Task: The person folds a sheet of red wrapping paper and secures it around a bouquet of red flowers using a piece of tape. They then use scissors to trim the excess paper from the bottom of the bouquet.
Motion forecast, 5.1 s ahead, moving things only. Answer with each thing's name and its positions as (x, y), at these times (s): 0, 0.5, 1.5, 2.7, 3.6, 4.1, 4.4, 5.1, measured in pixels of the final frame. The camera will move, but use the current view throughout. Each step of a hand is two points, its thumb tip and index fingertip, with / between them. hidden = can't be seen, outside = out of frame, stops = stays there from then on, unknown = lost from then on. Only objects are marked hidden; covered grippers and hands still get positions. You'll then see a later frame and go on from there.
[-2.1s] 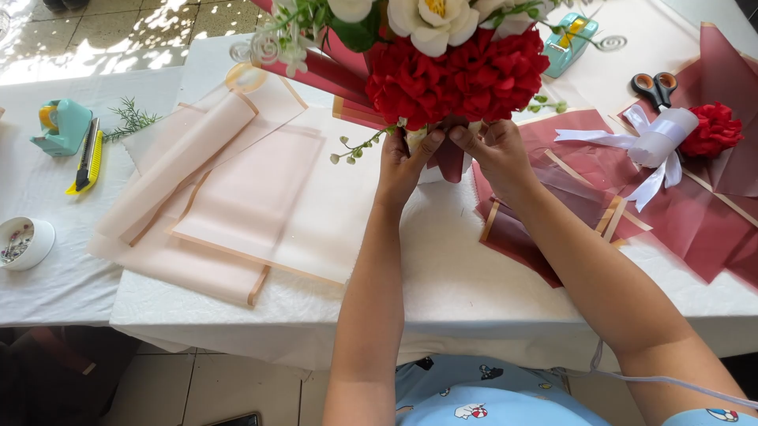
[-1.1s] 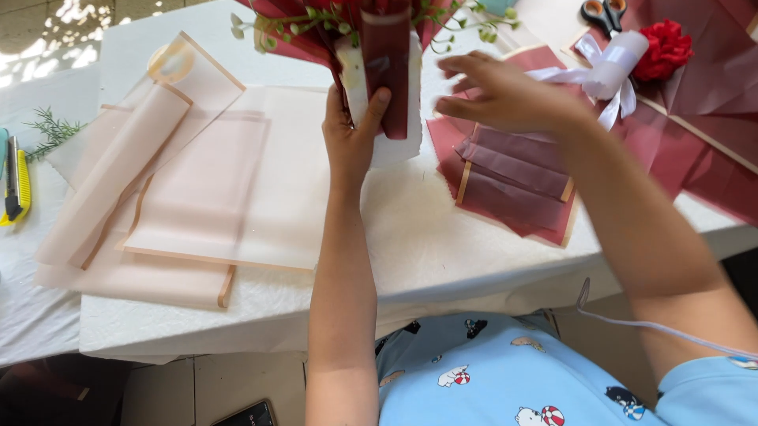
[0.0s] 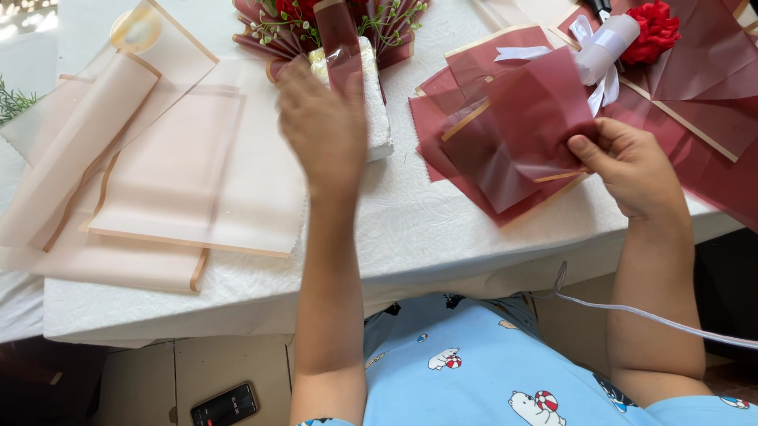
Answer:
red wrapping paper sheet with gold edge: (521, 136) (547, 120) (513, 133) (455, 91) (404, 33) (395, 48) (417, 31) (409, 43)
translucent red wrapping paper sheet with gold edge: (539, 101) (598, 59) (563, 85) (559, 93) stops
left hand: (356, 73)/(293, 62) (499, 174)/(500, 160) (472, 145)/(451, 161) (438, 111)/(437, 47) (406, 54)/(402, 21) (378, 39)/(353, 22) (412, 58)/(397, 36) (386, 45)/(354, 18)
right hand: (571, 143)/(564, 132) (630, 93)/(627, 90) (527, 143)/(530, 155) (472, 83)/(444, 33) (404, 55)/(431, 50) (421, 57)/(450, 40) (419, 44)/(443, 32) (415, 53)/(429, 31)

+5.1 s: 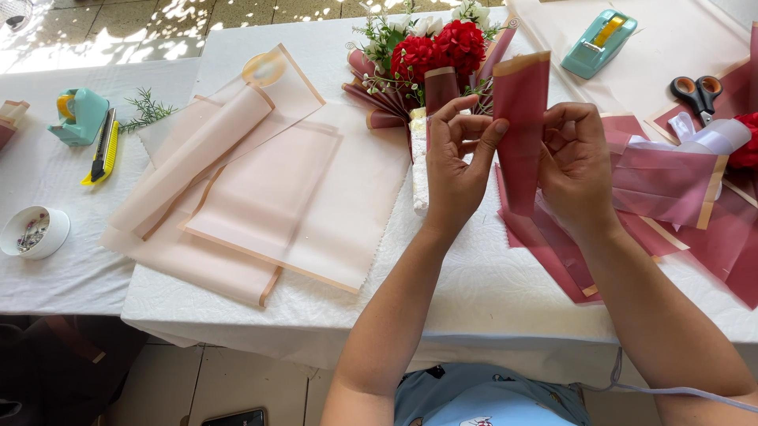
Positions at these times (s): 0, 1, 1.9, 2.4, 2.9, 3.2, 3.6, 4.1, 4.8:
red wrapping paper sheet with gold edge: (520, 124) (513, 112) (516, 269) (486, 262) (526, 271) (533, 267) (529, 265) (524, 267) (500, 266)
left hand: (502, 124)/(475, 98) (488, 120)/(475, 136) (499, 340)/(486, 262) (486, 306)/(492, 304) (516, 284)/(520, 282) (526, 277)/(525, 271) (488, 254)/(490, 253) (482, 262)/(480, 267) (497, 315)/(487, 287)
right hand: (527, 134)/(545, 118) (545, 116)/(568, 106) (545, 259)/(551, 238) (511, 275)/(506, 260) (553, 268)/(547, 248) (530, 295)/(543, 270) (552, 301)/(552, 290) (539, 315)/(545, 309) (498, 295)/(510, 292)

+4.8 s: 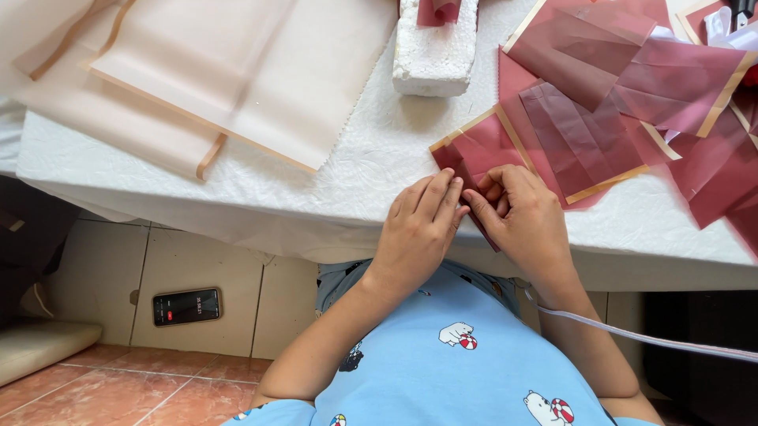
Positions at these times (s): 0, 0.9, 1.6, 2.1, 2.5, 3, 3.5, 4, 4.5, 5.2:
red wrapping paper sheet with gold edge: (480, 160) (481, 158) (473, 181) (474, 180) (470, 186) (466, 184) (496, 163) (505, 144) (507, 138) (507, 126)
left hand: (466, 212)/(461, 182) (474, 207)/(467, 176) (481, 208)/(463, 177) (487, 218)/(469, 167) (486, 218)/(465, 172) (486, 226)/(463, 176) (490, 188)/(488, 163) (493, 154)/(498, 150) (490, 146)/(499, 137) (510, 139)/(508, 136)
right hand: (470, 192)/(484, 190) (472, 201)/(469, 187) (491, 173)/(494, 172) (484, 174)/(483, 157) (479, 176)/(484, 166) (471, 186)/(480, 185) (501, 172)/(496, 198) (515, 144)/(501, 147) (520, 140)/(510, 139) (541, 139)/(529, 138)

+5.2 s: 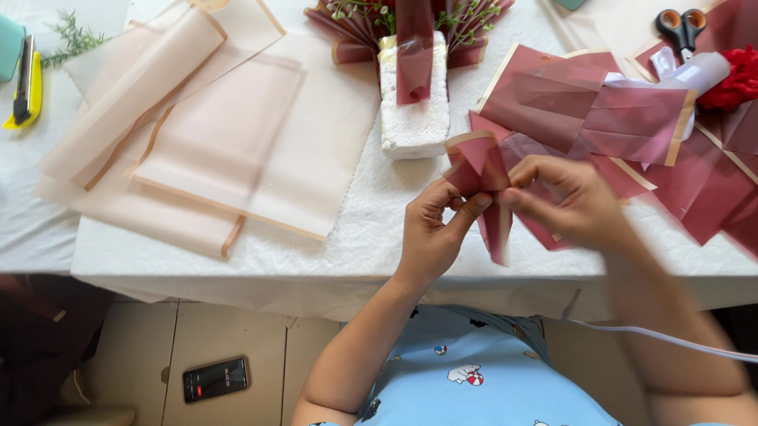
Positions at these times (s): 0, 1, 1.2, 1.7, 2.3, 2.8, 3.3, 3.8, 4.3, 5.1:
red wrapping paper sheet with gold edge: (483, 183) (188, 272) (162, 310) (226, 229) (377, 27) (364, 20) (365, 20) (377, 35) (397, 49) (375, 19)
black and orange scissors: (683, 35) (297, 105) (209, 121) (185, 115) (185, 115) (185, 115) (185, 115) hidden hidden hidden
piece of clear tape: hidden hidden hidden hidden hidden hidden hidden (408, 2) (398, 43) (382, 45)
left hand: (486, 196)/(483, 194) (193, 272)/(178, 261) (165, 303)/(151, 296) (238, 227)/(226, 218) (378, 43)/(377, 38) (366, 43)/(348, 51) (377, 44)/(365, 16) (392, 56)/(378, 22) (402, 62)/(386, 23) (379, 57)/(308, 1)

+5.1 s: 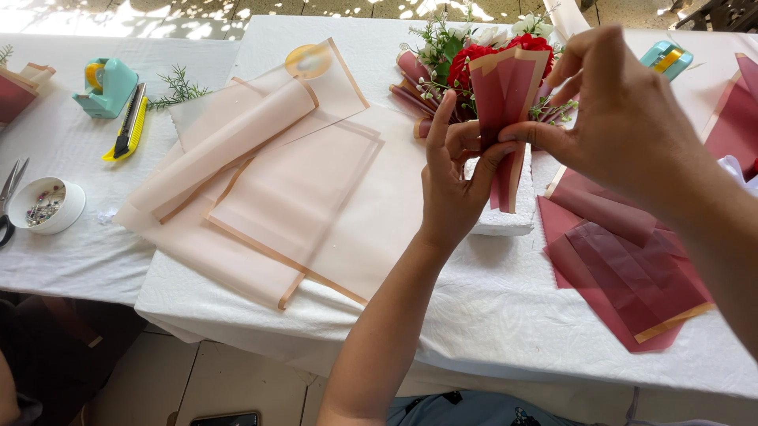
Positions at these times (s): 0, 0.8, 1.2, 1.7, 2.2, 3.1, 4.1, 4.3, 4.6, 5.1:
bouquet of red and white flowers on a foam base: (474, 89) (474, 89) (474, 89) (495, 111) (517, 83) (546, 87) (532, 91) (531, 91) (532, 94) (531, 99)
red wrapping paper sheet with gold edge: (507, 118) (576, 198) (613, 167) (566, 173) (589, 164) (550, 154) (533, 162) (539, 162) (538, 165) (525, 159)
left hand: (501, 150)/(449, 98) (566, 209)/(533, 167) (559, 176)/(540, 171) (514, 142)/(463, 163) (547, 158)/(486, 135) (536, 177)/(499, 125) (525, 166)/(505, 134) (531, 171)/(507, 134) (535, 173)/(511, 128) (522, 171)/(507, 135)
right hand: (515, 141)/(567, 83) (579, 204)/(553, 184) (624, 174)/(607, 151) (570, 172)/(560, 166) (588, 160)/(580, 149) (557, 149)/(568, 154) (557, 153)/(580, 152) (559, 152)/(575, 158) (557, 153)/(570, 163) (557, 162)/(554, 156)

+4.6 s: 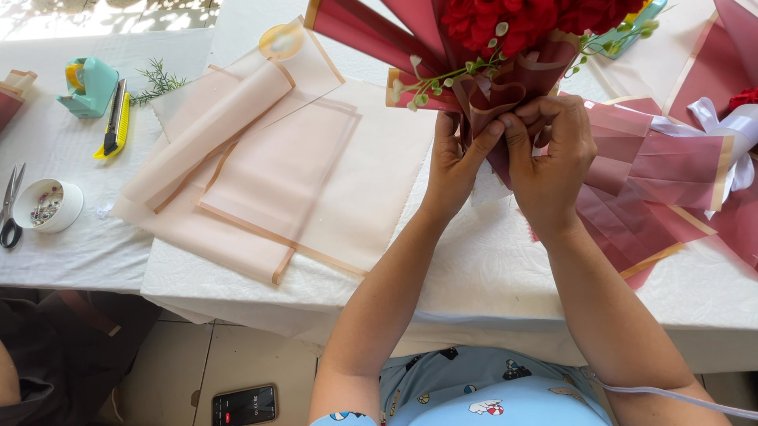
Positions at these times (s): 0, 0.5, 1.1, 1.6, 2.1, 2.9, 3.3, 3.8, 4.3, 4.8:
bouquet of red and white flowers on a foam base: (497, 53) (497, 59) (485, 63) (466, 66) (450, 44) (455, 42) (450, 46) (449, 41) stops
red wrapping paper sheet with gold edge: (495, 121) (483, 116) (475, 113) (462, 119) (454, 107) (458, 108) (456, 108) (454, 102) stops
piece of clear tape: hidden hidden hidden hidden hidden hidden (619, 27) (551, 82) (471, 91) (466, 87)
left hand: (495, 130)/(470, 87) (486, 129)/(469, 95) (486, 124)/(470, 104) (461, 111)/(453, 108) (452, 107)/(442, 107) (456, 105)/(443, 110) (455, 103)/(443, 107) (453, 101)/(442, 103) (454, 103)/(441, 104) (455, 104)/(435, 102)
right hand: (509, 107)/(522, 115) (507, 115)/(503, 110) (498, 129)/(498, 103) (556, 108)/(579, 83) (639, 8)/(644, 27) (627, 16)/(632, 15) (614, 38)/(619, 41) (568, 66)/(553, 64) (488, 84)/(490, 55) (474, 89)/(495, 67)

